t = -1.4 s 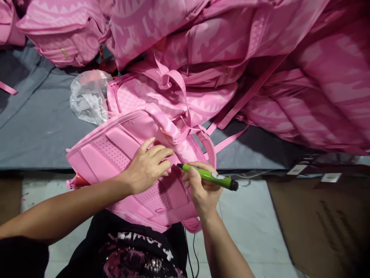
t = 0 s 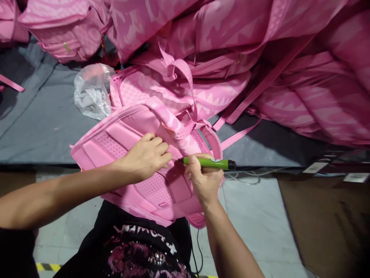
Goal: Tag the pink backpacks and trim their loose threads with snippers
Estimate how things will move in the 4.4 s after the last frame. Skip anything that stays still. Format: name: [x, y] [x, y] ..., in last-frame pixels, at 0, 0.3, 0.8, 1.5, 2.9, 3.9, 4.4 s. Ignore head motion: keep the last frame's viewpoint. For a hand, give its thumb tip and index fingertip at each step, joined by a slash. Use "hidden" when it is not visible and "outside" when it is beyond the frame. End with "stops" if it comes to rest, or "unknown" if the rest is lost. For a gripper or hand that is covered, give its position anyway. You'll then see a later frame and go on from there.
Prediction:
green pen-shaped thread trimmer: [208, 163] [207, 167] [163, 182] [173, 184] [176, 136] [179, 155] [172, 156]
pink backpack: [147, 166] [155, 173] [161, 185] [152, 178] [157, 172] stops
left hand: [169, 161]/[164, 157] [139, 153]/[127, 144] [148, 147]/[155, 136] [152, 142]/[181, 117] [154, 132]/[175, 113] [160, 130]/[180, 117] [163, 129]/[181, 117]
right hand: [190, 157]/[189, 160] [195, 160]/[192, 162] [158, 171]/[151, 162] [162, 172]/[163, 164] [165, 146]/[180, 119] [171, 154]/[171, 149] [163, 154]/[158, 149]

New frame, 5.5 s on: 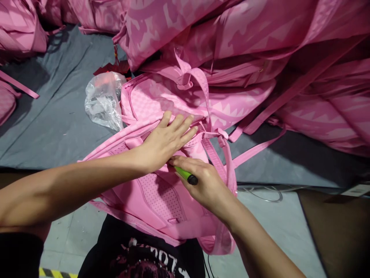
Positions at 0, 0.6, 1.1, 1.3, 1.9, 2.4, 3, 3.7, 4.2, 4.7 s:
green pen-shaped thread trimmer: [184, 173] [185, 172] [176, 173] [177, 173] [166, 150] [153, 138] [164, 143] [166, 159] [165, 160] [160, 158]
pink backpack: [168, 185] [167, 191] [166, 199] [168, 200] [166, 195] [162, 192] [158, 189] [158, 185] [160, 185] [158, 184]
left hand: [174, 145]/[194, 128] [174, 145]/[195, 128] [146, 141]/[177, 112] [150, 133]/[179, 115] [145, 137]/[163, 104] [138, 132]/[164, 106] [138, 129]/[166, 104] [139, 131]/[167, 104] stops
right hand: [181, 170]/[167, 167] [179, 171]/[167, 167] [173, 171]/[163, 164] [172, 171]/[163, 164] [167, 154]/[165, 150] [151, 140]/[157, 139] [160, 145]/[165, 147] [157, 157]/[152, 147] [155, 157]/[152, 147] [154, 155]/[151, 146]

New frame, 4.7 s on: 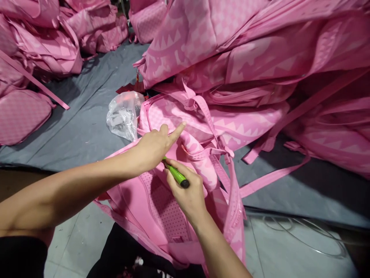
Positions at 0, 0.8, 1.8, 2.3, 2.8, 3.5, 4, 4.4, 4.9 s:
green pen-shaped thread trimmer: [176, 175] hidden hidden hidden hidden [99, 158] [78, 207] [106, 176] [103, 186]
pink backpack: [172, 201] [130, 228] [90, 189] [94, 193] [103, 204] [111, 218] [63, 243] [94, 226] [106, 218]
small black tag: hidden hidden hidden hidden hidden hidden [65, 197] [95, 174] [97, 180]
clear plastic bag of tags: [124, 115] [124, 115] [123, 123] [122, 124] [121, 126] [129, 127] stops
left hand: [159, 145]/[185, 123] [91, 178]/[100, 148] [67, 172]/[67, 147] [70, 172]/[64, 145] [78, 175]/[76, 147] [87, 171]/[88, 144] [63, 197]/[65, 200] [71, 191]/[59, 176] [86, 189]/[69, 175]

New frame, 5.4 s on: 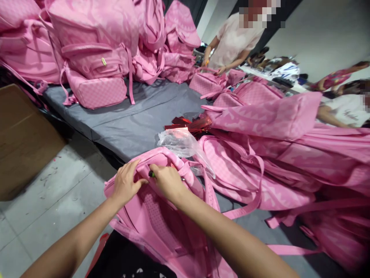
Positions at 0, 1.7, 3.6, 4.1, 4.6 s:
green pen-shaped thread trimmer: [153, 175] [155, 158] hidden hidden hidden
pink backpack: [162, 216] [145, 96] [132, 114] stops
pink backpack: [289, 124] [289, 124] [233, 225] [175, 214] [160, 215]
left hand: [144, 178]/[140, 162] [193, 94]/[188, 71] [296, 172]/[295, 152] [229, 250]/[246, 253] unknown
right hand: [153, 177]/[152, 174] [154, 134]/[150, 135] unknown

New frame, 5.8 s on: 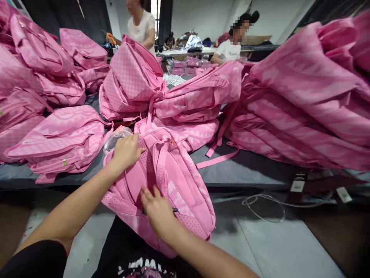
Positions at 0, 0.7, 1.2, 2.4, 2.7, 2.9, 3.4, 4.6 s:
green pen-shaped thread trimmer: [172, 210] [196, 189] [185, 215] [192, 185] [190, 181] [189, 180] [189, 180] [166, 181]
pink backpack: [162, 189] [159, 190] [149, 186] [142, 173] [142, 171] [141, 170] [141, 169] [161, 202]
left hand: [143, 148]/[137, 135] [177, 171]/[171, 162] [176, 165]/[167, 158] [169, 175]/[167, 176] [170, 174]/[166, 176] [170, 174]/[167, 176] [169, 174]/[166, 176] [152, 163]/[161, 138]
right hand: [156, 207]/[145, 193] [195, 189]/[197, 189] [175, 213]/[177, 216] [179, 177]/[179, 181] [179, 175]/[179, 178] [178, 174]/[178, 178] [177, 172]/[177, 177] [161, 181]/[155, 173]

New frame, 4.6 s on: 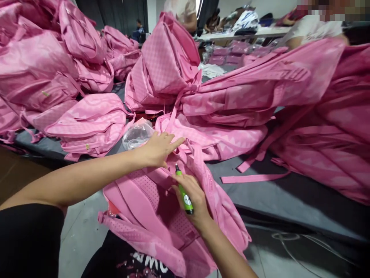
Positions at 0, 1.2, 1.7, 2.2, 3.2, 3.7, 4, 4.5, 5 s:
green pen-shaped thread trimmer: [184, 192] [200, 179] [193, 179] [189, 178] [187, 175] [182, 173] [182, 175] [176, 170] [176, 171]
pink backpack: [173, 212] [176, 195] [174, 193] [174, 192] [174, 190] [175, 193] [179, 197] [183, 197] [181, 195]
left hand: [170, 165]/[186, 138] [178, 158]/[198, 146] [177, 159]/[191, 146] [176, 157]/[187, 143] [176, 154]/[187, 143] [169, 160]/[187, 143] [158, 157]/[182, 138] [163, 151]/[179, 141] [160, 151]/[180, 140]
right hand: [178, 188]/[172, 179] [188, 176]/[185, 172] [185, 177]/[181, 170] [179, 175]/[177, 169] [178, 169]/[177, 166] [177, 168]/[175, 166] [175, 170]/[173, 166] [170, 167]/[169, 162] [170, 167]/[170, 161]

